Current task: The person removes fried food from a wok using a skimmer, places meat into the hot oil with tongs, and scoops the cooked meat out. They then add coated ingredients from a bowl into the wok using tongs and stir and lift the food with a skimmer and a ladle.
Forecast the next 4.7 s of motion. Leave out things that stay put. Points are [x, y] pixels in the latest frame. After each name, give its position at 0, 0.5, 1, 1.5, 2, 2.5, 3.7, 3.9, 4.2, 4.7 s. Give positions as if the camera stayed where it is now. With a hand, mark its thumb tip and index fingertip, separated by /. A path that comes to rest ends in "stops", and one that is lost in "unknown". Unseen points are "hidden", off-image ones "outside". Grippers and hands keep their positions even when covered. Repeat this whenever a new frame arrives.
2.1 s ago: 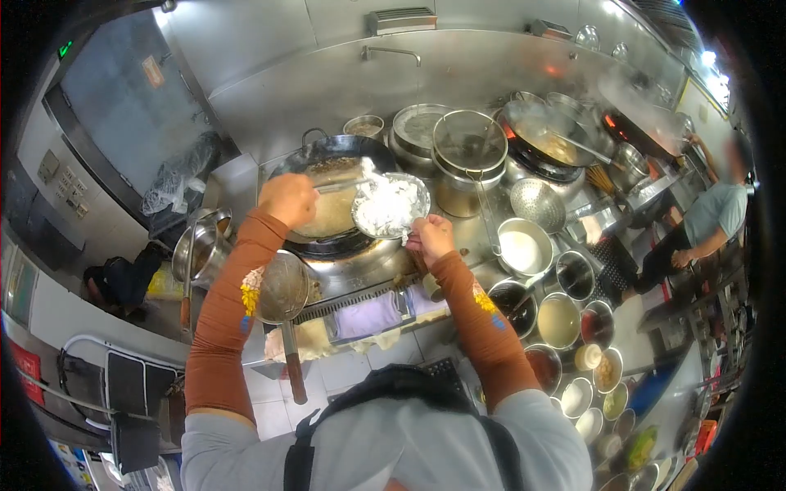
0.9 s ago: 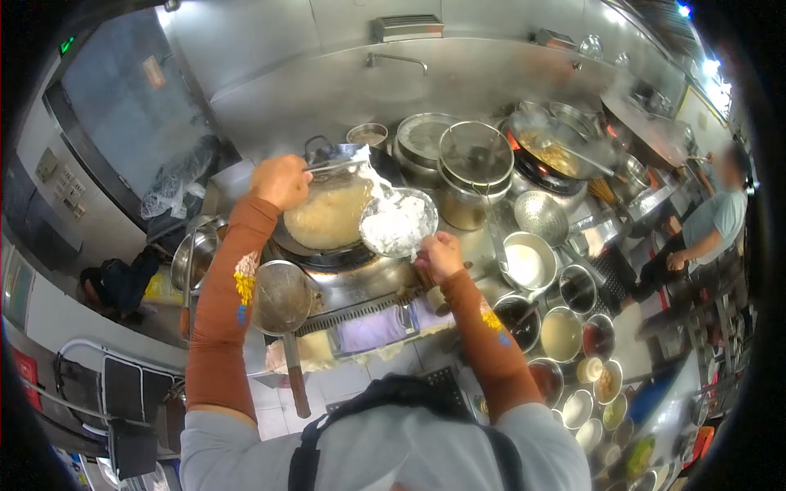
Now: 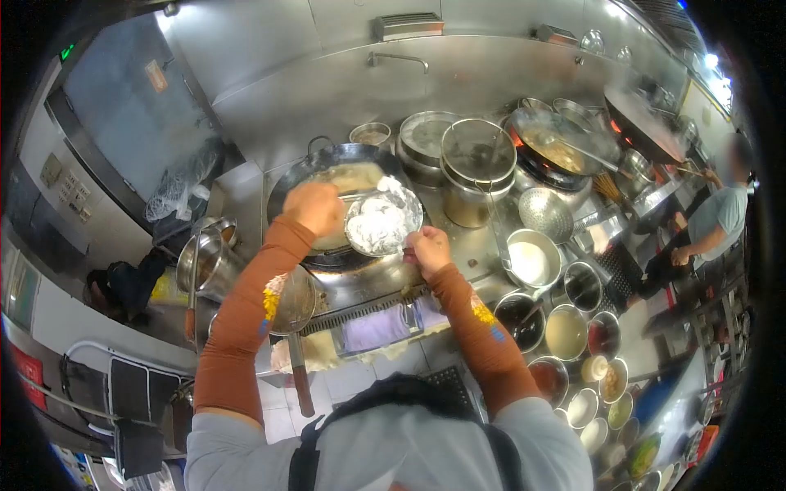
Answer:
metal tongs: [360, 193] [324, 157] [343, 196] [307, 186] [340, 205] [340, 193] [340, 218] [341, 204] [352, 220] [299, 149]
batter-coated steel bowl: [383, 222] [405, 217] [378, 225] [390, 224] [384, 228] [388, 226] [379, 223] [385, 225] [389, 228] [395, 224]
white battered food strips: [381, 222] [401, 220] [376, 227] [389, 226] [382, 229] [388, 226] [378, 225] [386, 227] [388, 229] [392, 225]
left hand: [338, 204]/[327, 203] [305, 170]/[294, 166] [318, 205]/[310, 201] [298, 194]/[289, 184] [319, 223]/[311, 217] [310, 200]/[302, 197] [312, 224]/[308, 216] [313, 211]/[308, 205] [330, 234]/[322, 226] [272, 159]/[266, 155]
right hand: [409, 238]/[410, 238] [430, 235]/[433, 238] [406, 241]/[406, 241] [418, 241]/[419, 243] [411, 243]/[413, 243] [415, 242]/[416, 243] [406, 240]/[406, 241] [411, 239]/[411, 240] [415, 243]/[414, 241] [422, 238]/[420, 238]

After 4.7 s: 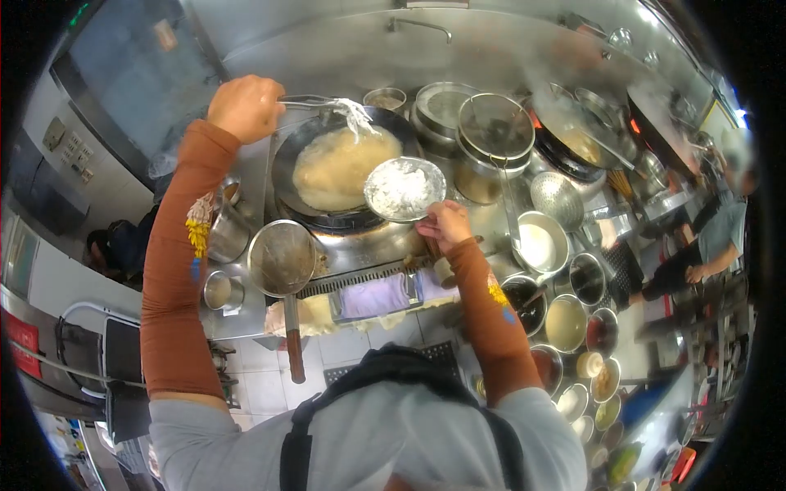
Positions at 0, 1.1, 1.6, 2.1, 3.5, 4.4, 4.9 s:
metal tongs: [309, 102] hidden [337, 161] [348, 174] [328, 105] [361, 175] [345, 153]
batter-coated steel bowl: [405, 189] [543, 177] [474, 170] [372, 171] [402, 169] [393, 163] [390, 170]
white battered food strips: [402, 190] [541, 178] [474, 174] [364, 171] [402, 171] [392, 161] [389, 171]
left hand: [280, 110]/[274, 107] [438, 207]/[433, 208] [313, 164]/[307, 160] [318, 179]/[315, 172] [301, 114]/[294, 113] [335, 178]/[328, 170] [322, 159]/[314, 155]
right hand: [431, 207]/[430, 206] [572, 213]/[569, 213] [508, 201]/[507, 203] [406, 187]/[407, 190] [428, 179]/[427, 179] [419, 176]/[419, 178] [416, 183]/[417, 185]

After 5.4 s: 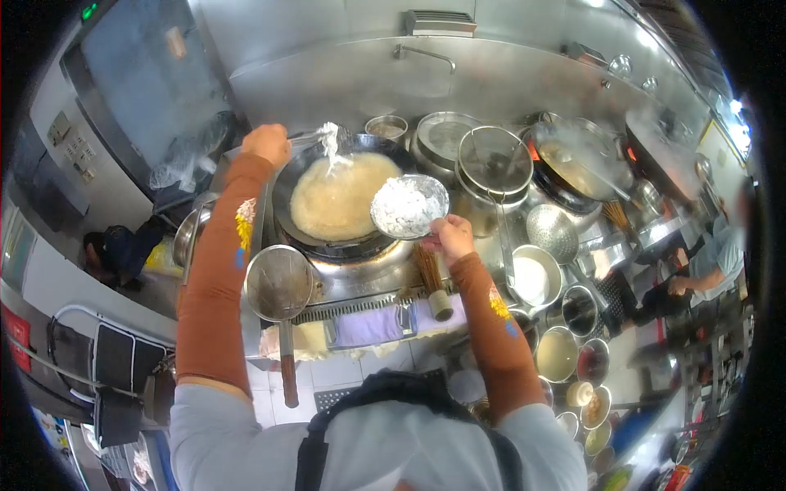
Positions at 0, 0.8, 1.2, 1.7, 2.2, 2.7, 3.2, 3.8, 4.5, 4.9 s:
metal tongs: [303, 137] [357, 202] [338, 176] [334, 140] [373, 193] [352, 160] [357, 144] [348, 223] [325, 214] [340, 209]
batter-coated steel bowl: [410, 206] [385, 208] [392, 205] [424, 203] [398, 208] [406, 207] [430, 212] [379, 213] [384, 213] [371, 212]
white battered food strips: [404, 207] [383, 212] [388, 205] [422, 206] [401, 210] [401, 210] [427, 218] [378, 219] [381, 219] [372, 218]
left hand: [286, 145]/[281, 143] [335, 212]/[331, 201] [316, 187]/[311, 182] [312, 151]/[303, 142] [350, 210]/[345, 199] [329, 169]/[324, 165] [333, 160]/[324, 152] [321, 229]/[315, 225] [295, 218]/[292, 215] [314, 214]/[311, 210]
right hand: [434, 222]/[431, 221] [415, 223]/[416, 227] [419, 221]/[421, 223] [450, 221]/[447, 220] [429, 224]/[430, 226] [433, 225]/[433, 225] [456, 231]/[452, 230] [407, 227]/[409, 229] [412, 226]/[413, 230] [404, 228]/[408, 232]

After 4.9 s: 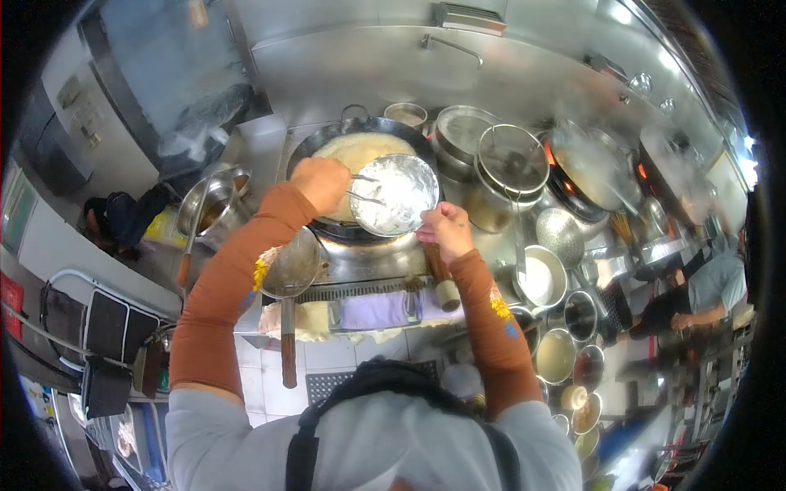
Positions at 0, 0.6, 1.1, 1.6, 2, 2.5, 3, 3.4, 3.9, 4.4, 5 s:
metal tongs: [364, 188] [310, 148] [392, 194] [385, 173] [372, 131] [313, 187] [239, 278] [308, 277] [308, 305] [297, 186] [212, 295]
batter-coated steel bowl: [394, 194] [424, 188] [414, 188] [417, 186] [434, 200] [428, 215] [406, 261] [326, 294] [330, 329] [366, 344] [390, 375]
white battered food strips: [394, 200] [321, 164] hidden hidden hidden hidden hidden hidden hidden hidden hidden
left hand: [336, 190]/[333, 186] [287, 151]/[285, 147] [364, 194]/[366, 178] [356, 181]/[357, 177] [344, 138]/[341, 134] [300, 211]/[287, 197] [230, 305]/[222, 294] [272, 285]/[274, 279] [270, 312]/[268, 306] [270, 221]/[266, 214] [204, 301]/[216, 301]
right hand: [425, 214]/[429, 219] [451, 210]/[449, 211] [445, 208]/[448, 214] [447, 209]/[449, 213] [458, 228]/[455, 227] [447, 248]/[449, 250] [431, 294]/[431, 291] [354, 320]/[356, 325] [359, 353]/[360, 352] [388, 377]/[387, 375] [398, 413]/[397, 410]

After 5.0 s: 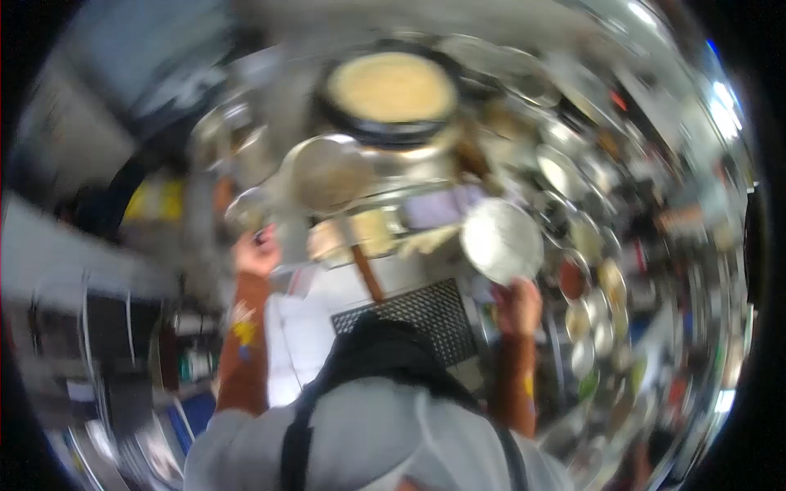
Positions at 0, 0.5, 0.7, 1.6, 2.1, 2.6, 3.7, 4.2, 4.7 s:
batter-coated steel bowl: [502, 242] [573, 384] [575, 464] outside outside hidden hidden hidden hidden
empty steel bowl: hidden [544, 486] [544, 486] [544, 486] outside outside hidden hidden hidden
yellow towel: [424, 242] [424, 242] [424, 242] [424, 242] [424, 242] [424, 242] [424, 242] [433, 239] [450, 247]
left hand: [250, 231]/[266, 227] [385, 324]/[381, 323] [410, 350]/[405, 345] [411, 344]/[407, 342] [395, 341]/[392, 338] [382, 341]/[382, 337] [425, 303]/[426, 306] [434, 237]/[423, 244] [464, 265]/[467, 268]
right hand: [513, 281]/[511, 279] [548, 393]/[544, 397] [551, 477]/[546, 478] outside outside outside [569, 439]/[566, 435] [529, 326]/[527, 322] [456, 261]/[452, 271]

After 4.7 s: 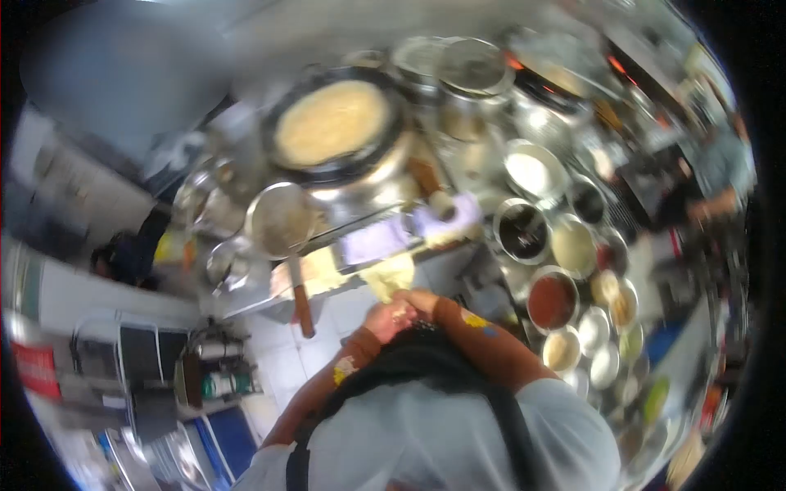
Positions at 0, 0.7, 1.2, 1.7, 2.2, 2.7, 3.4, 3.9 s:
yellow towel: [389, 280] [399, 271] [404, 274] [410, 271] [393, 286] [385, 270] stops
left hand: [398, 300]/[406, 303] [357, 345]/[355, 346] [282, 376]/[283, 379] [305, 366]/[305, 367] [292, 382]/[291, 382] [331, 366]/[331, 369] [324, 357]/[320, 354] [339, 362]/[335, 358]
right hand: [392, 295]/[392, 305] [409, 286]/[410, 281] [402, 296]/[407, 292] [405, 291]/[410, 291] [394, 316]/[400, 312] [458, 378]/[461, 377] [441, 320]/[440, 326] [536, 155]/[516, 161]

